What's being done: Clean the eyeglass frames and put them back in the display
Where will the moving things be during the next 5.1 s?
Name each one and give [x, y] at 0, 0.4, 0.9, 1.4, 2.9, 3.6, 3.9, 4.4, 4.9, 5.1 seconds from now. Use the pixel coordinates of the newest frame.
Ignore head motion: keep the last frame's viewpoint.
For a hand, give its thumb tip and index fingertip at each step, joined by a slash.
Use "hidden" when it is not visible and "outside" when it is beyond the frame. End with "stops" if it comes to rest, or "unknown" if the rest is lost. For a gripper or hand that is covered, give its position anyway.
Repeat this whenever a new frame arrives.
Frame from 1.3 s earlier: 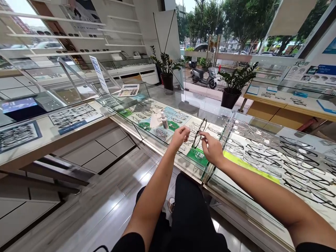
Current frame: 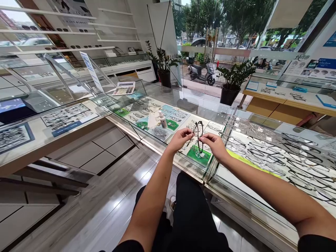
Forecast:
black-framed eyeglasses: [200, 137] [201, 139] [205, 127] [206, 124] [213, 136] [208, 140] [213, 134] [214, 131] [217, 128] [216, 128]
small white spray bottle: [163, 121] [163, 121] [163, 121] [163, 121] [178, 144] [190, 140] [192, 152] [204, 159] [176, 116] [177, 117]
left hand: [196, 134]/[192, 136] [183, 124]/[178, 124] [197, 139]/[198, 132] [194, 142]/[193, 134] [174, 119]/[183, 142] [196, 124]/[187, 136] [200, 131]/[188, 144] [205, 138]/[192, 149] [180, 117]/[179, 115] [182, 119]/[179, 116]
right hand: [198, 138]/[200, 140] [202, 139]/[204, 142] [206, 130]/[210, 132] [209, 128]/[210, 129] [209, 139]/[209, 138] [204, 145]/[205, 144] [210, 137]/[210, 137] [212, 132]/[211, 132] [214, 127]/[213, 127] [214, 127]/[212, 127]

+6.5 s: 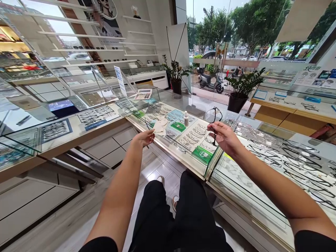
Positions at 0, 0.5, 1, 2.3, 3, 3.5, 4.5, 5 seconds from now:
black-framed eyeglasses: [214, 126] [213, 128] [213, 129] [212, 126] [206, 129] [204, 130] [202, 140] [201, 140]
beige cleaning cloth: [159, 127] [140, 134] [184, 148] [208, 151] [205, 147] [202, 150] [189, 142] [196, 147]
left hand: [154, 127]/[153, 130] [140, 113]/[138, 115] [180, 124]/[181, 121] [210, 138]/[209, 144] [205, 135]/[205, 134] [208, 145]/[207, 139] [188, 124]/[189, 136] [200, 133]/[196, 136]
right hand: [211, 125]/[212, 127] [211, 126]/[211, 128] [212, 128]/[213, 131] [208, 129]/[210, 132] [205, 132]/[207, 135] [205, 131]/[207, 134] [200, 141]/[203, 144] [199, 145]/[201, 147]

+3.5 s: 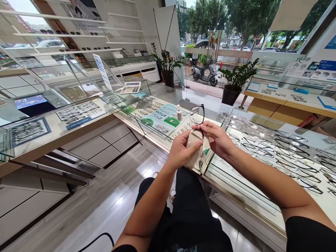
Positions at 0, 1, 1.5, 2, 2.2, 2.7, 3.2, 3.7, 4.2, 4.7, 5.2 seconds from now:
black-framed eyeglasses: [198, 125] [196, 136] [195, 136] [194, 137] [198, 130] [204, 123] [212, 118] [204, 133] [170, 87] [165, 56] [167, 59]
beige cleaning cloth: [196, 148] [181, 139] [190, 144] [190, 144] [190, 139] [189, 131] [177, 133] [172, 140] [131, 118] [125, 105] [125, 107]
left hand: [203, 140]/[201, 134] [180, 118]/[182, 131] [194, 128]/[190, 131] [189, 121]/[187, 131] [192, 124]/[191, 128] [175, 111]/[181, 118] [202, 127]/[193, 104] [196, 141]/[188, 115] [165, 106]/[134, 75] [160, 80]/[126, 48] [153, 79]/[129, 47]
right hand: [199, 126]/[201, 129] [194, 137]/[197, 139] [193, 141]/[196, 143] [193, 137]/[194, 142] [195, 132]/[197, 136] [202, 123]/[205, 127] [212, 120]/[213, 126] [201, 132]/[205, 138] [219, 83]/[204, 79] [196, 84]/[207, 49] [198, 81]/[205, 56]

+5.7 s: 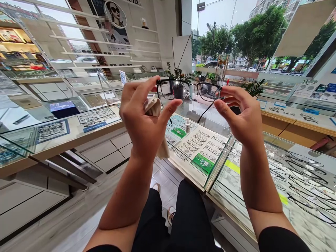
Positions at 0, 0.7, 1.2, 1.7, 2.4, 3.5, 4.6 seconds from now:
beige cleaning cloth: [156, 121] [161, 122] [161, 125] [161, 131] [165, 128] [165, 124] [168, 132]
left hand: [178, 104]/[163, 78] [186, 106]/[166, 79] [184, 106]/[168, 79] [180, 102]/[168, 80] [183, 103]/[165, 78] [188, 106]/[161, 83] [184, 105]/[160, 86]
right hand: [214, 103]/[217, 90] [213, 106]/[215, 94] [213, 105]/[217, 93] [211, 104]/[217, 93] [202, 107]/[213, 85] [230, 91]/[218, 90] [220, 91]/[215, 96]

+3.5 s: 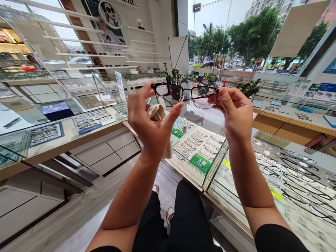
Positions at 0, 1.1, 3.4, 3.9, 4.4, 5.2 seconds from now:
black-framed eyeglasses: [186, 94] [181, 96] [236, 143] hidden hidden hidden
beige cleaning cloth: [160, 125] [162, 132] [195, 163] [194, 163] stops
thin pale-framed eyeglasses: hidden hidden hidden hidden [218, 139] [201, 145]
left hand: [182, 106]/[155, 84] [178, 106]/[153, 87] [204, 141]/[201, 145] [202, 145]/[198, 148] unknown
right hand: [222, 91]/[212, 90] [213, 92]/[209, 96] [233, 141]/[235, 143] [236, 139]/[235, 139] [218, 134]/[217, 135] [205, 145]/[199, 144]

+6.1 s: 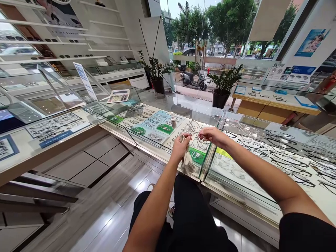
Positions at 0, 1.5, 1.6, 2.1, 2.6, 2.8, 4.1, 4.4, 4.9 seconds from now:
small white spray bottle: [173, 120] [173, 120] [173, 120] [173, 119] [176, 117] [177, 123] [189, 135] [169, 122] [167, 125]
beige cleaning cloth: [187, 158] [189, 169] [188, 167] [192, 155] stops
thin pale-framed eyeglasses: [196, 135] [207, 118] [212, 113] [222, 105] [218, 110] [211, 118] [205, 125] [208, 120] [210, 117]
left hand: [193, 136]/[190, 136] [198, 141]/[195, 130] [194, 137]/[188, 126] [180, 120]/[167, 112] [181, 119]/[179, 118] [170, 111]/[181, 123] [193, 125]/[187, 139] [172, 125]/[170, 123] [168, 125]/[159, 121]
right hand: [198, 134]/[199, 136] [208, 117]/[210, 120] [213, 113]/[213, 116] [225, 105]/[224, 107] [219, 112]/[219, 114] [211, 119]/[212, 121] [205, 123]/[205, 126] [209, 119]/[209, 122] [211, 117]/[210, 119]

